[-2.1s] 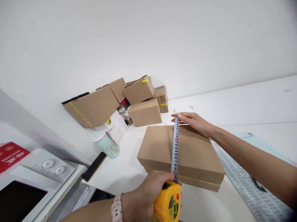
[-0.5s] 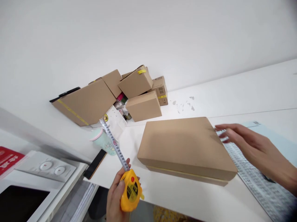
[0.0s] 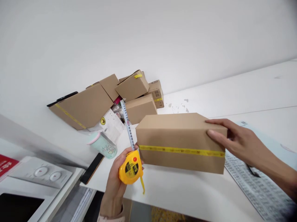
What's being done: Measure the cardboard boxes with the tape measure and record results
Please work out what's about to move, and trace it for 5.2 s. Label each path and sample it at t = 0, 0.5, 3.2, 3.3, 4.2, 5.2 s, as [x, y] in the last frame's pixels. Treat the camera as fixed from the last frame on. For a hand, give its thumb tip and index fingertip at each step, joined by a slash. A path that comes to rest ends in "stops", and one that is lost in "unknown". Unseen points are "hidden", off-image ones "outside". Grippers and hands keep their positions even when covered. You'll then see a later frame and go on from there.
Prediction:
yellow tape measure: [131, 168] [175, 192] hidden [205, 197] [168, 127] [168, 127]
flat cardboard box with yellow tape stripe: [181, 143] [176, 132] [163, 135] stops
black and clear pen: [252, 171] [252, 171] [252, 171] [252, 171] outside [291, 149]
left hand: [127, 153]/[135, 150] [171, 179]/[174, 171] unknown
right hand: [209, 131]/[206, 124] [184, 108]/[182, 111] [275, 205]/[255, 189] [276, 170]/[265, 168] [280, 130]/[285, 129] [249, 144]/[251, 150]

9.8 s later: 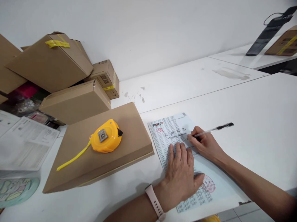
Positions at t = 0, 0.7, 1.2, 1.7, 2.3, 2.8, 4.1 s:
yellow tape measure: [106, 137] [106, 137] [106, 137] [106, 137] [135, 192] [42, 167] outside
black and clear pen: [210, 131] [210, 131] [214, 130] [183, 155] stops
left hand: [207, 173]/[189, 148] [207, 174]/[190, 149] [206, 174]/[189, 149] [156, 162]/[154, 153] [114, 209]/[119, 149] outside/[39, 148] unknown
right hand: [187, 135]/[194, 140] [189, 135]/[194, 139] [189, 133]/[194, 137] [194, 132]/[185, 125] [192, 152]/[166, 166] [132, 125]/[147, 134] [125, 107]/[136, 104]

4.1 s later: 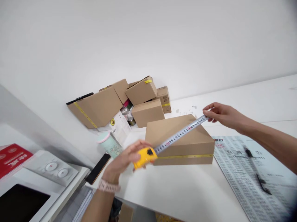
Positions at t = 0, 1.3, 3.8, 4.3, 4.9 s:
yellow tape measure: [145, 157] [161, 185] hidden hidden [188, 172]
flat cardboard box with yellow tape stripe: [179, 140] [179, 140] [181, 131] stops
left hand: [146, 157]/[151, 147] [167, 193]/[151, 165] unknown
right hand: [199, 113]/[203, 113] [202, 110]/[199, 114] [190, 110]/[187, 111] [259, 134]/[250, 147] [253, 174]/[239, 152]

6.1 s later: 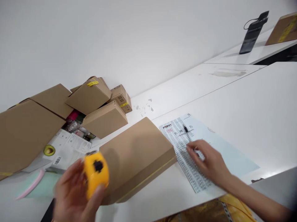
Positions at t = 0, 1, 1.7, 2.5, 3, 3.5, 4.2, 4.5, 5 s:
yellow tape measure: [96, 175] [130, 129] [136, 115] [155, 108] stops
flat cardboard box with yellow tape stripe: [132, 159] [137, 136] [139, 124] [138, 122] [155, 125] [159, 117] stops
black and clear pen: [189, 138] [193, 142] [183, 167] [169, 109] [200, 128] [216, 138] [196, 137] [198, 135] [199, 137]
light blue testing report paper: [202, 152] [201, 150] [191, 173] [192, 170] stops
left hand: [103, 179]/[79, 162] [141, 137]/[130, 121] [143, 119]/[136, 109] [111, 137]/[119, 130] [140, 152]/[137, 143] [190, 179]/[178, 155] [211, 199]/[193, 160] stops
right hand: [189, 148]/[185, 148] [193, 144]/[189, 140] [184, 170]/[180, 166] [160, 105]/[161, 111] [190, 120]/[186, 122] [201, 133]/[191, 132] [179, 142]/[181, 144] [179, 144]/[187, 148] [181, 146]/[187, 150]

